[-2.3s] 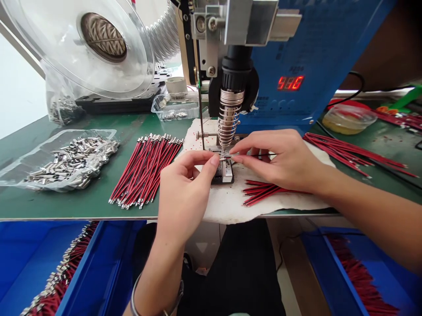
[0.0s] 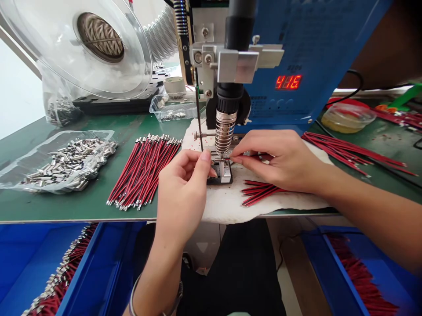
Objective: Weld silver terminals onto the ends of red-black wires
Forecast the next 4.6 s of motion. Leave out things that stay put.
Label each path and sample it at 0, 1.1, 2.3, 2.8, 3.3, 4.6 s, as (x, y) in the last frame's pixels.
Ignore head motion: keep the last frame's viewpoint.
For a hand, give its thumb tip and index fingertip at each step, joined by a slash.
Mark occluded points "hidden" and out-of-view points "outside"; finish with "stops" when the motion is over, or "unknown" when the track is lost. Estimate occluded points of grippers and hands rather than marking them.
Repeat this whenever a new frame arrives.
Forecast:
red-black wire: (255, 156) (260, 168) hidden hidden hidden hidden
red-black wire: hidden hidden hidden (269, 180) (269, 159) (258, 153)
silver terminal: (221, 160) (222, 171) hidden hidden hidden hidden
left hand: (212, 150)/(211, 171) (240, 185)/(249, 191) (166, 150)/(150, 168) unknown
right hand: (237, 157)/(231, 165) (242, 170)/(249, 180) (262, 189)/(259, 191) (259, 185)/(257, 191) (253, 164)/(248, 169) (239, 156)/(234, 160)

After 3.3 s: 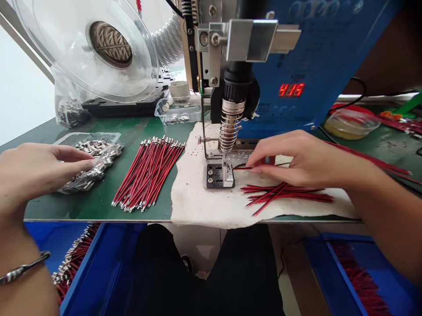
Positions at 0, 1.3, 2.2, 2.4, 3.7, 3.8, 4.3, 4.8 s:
red-black wire: (272, 165) (261, 158) (259, 160) stops
silver terminal: hidden (201, 144) (217, 157) (219, 158) (224, 162) stops
left hand: (106, 153)/(88, 163) (201, 144)/(200, 145) (218, 159)/(216, 156) (219, 159)/(216, 157) (221, 159)/(219, 162) stops
right hand: (256, 170)/(251, 174) (242, 161)/(237, 165) (237, 162)/(237, 165) stops

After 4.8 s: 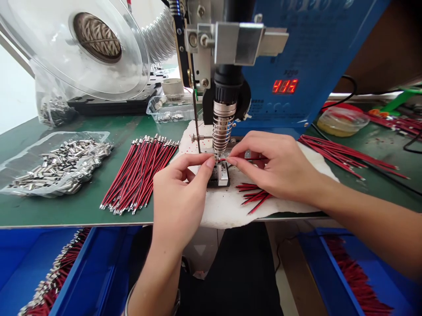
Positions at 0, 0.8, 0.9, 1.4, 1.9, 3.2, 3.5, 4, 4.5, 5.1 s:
red-black wire: (254, 159) (254, 158) (254, 158) (253, 158) (253, 158) (254, 159) (253, 159) (254, 158) (257, 159) (230, 183)
silver terminal: (219, 160) (219, 160) (219, 160) (219, 161) (218, 162) (218, 162) (218, 162) (217, 162) (220, 163) (183, 170)
left hand: (216, 159)/(214, 161) (216, 160)/(214, 161) (216, 160)/(214, 161) (215, 159)/(214, 160) (216, 160)/(212, 163) (208, 154)/(208, 171) (209, 154)/(209, 172) (205, 155)/(208, 176) (190, 150)/(206, 174) (229, 185)/(232, 215)
right hand: (231, 160)/(232, 163) (231, 160)/(231, 163) (231, 160)/(232, 163) (230, 160)/(231, 163) (232, 162)/(230, 167) (237, 159)/(227, 166) (236, 158)/(227, 167) (236, 159)/(229, 167) (238, 160)/(235, 166) (221, 182)/(223, 186)

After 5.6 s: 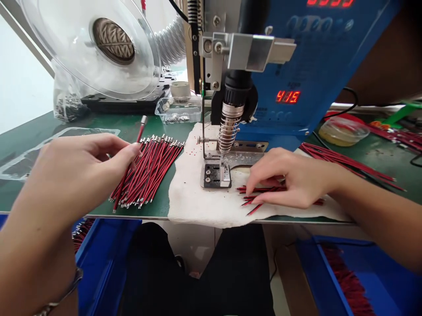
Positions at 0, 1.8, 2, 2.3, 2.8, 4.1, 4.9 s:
silver terminal: hidden hidden (184, 159) (210, 144) (220, 159) (223, 162) (223, 162)
right hand: (253, 201)/(251, 200) (236, 163)/(234, 166) stops

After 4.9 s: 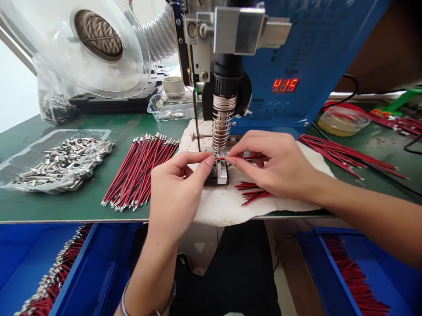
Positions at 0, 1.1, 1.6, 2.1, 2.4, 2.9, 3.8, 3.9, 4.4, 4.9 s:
left hand: (216, 158)/(212, 159) (216, 158)/(214, 161) (216, 158)/(214, 160) (216, 158)/(214, 162) (216, 161)/(213, 166) (216, 159)/(213, 163) (206, 153)/(205, 172) stops

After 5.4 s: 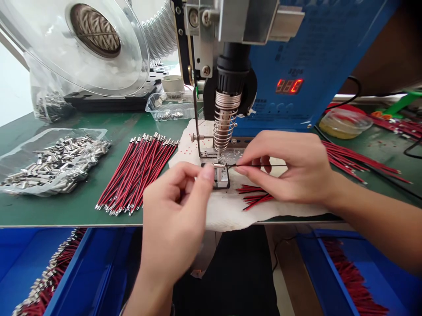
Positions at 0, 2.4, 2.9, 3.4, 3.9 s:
silver terminal: hidden hidden (189, 151) (212, 153) (212, 157)
right hand: (241, 165)/(242, 175) (238, 165)/(236, 168) (231, 162)/(234, 166) stops

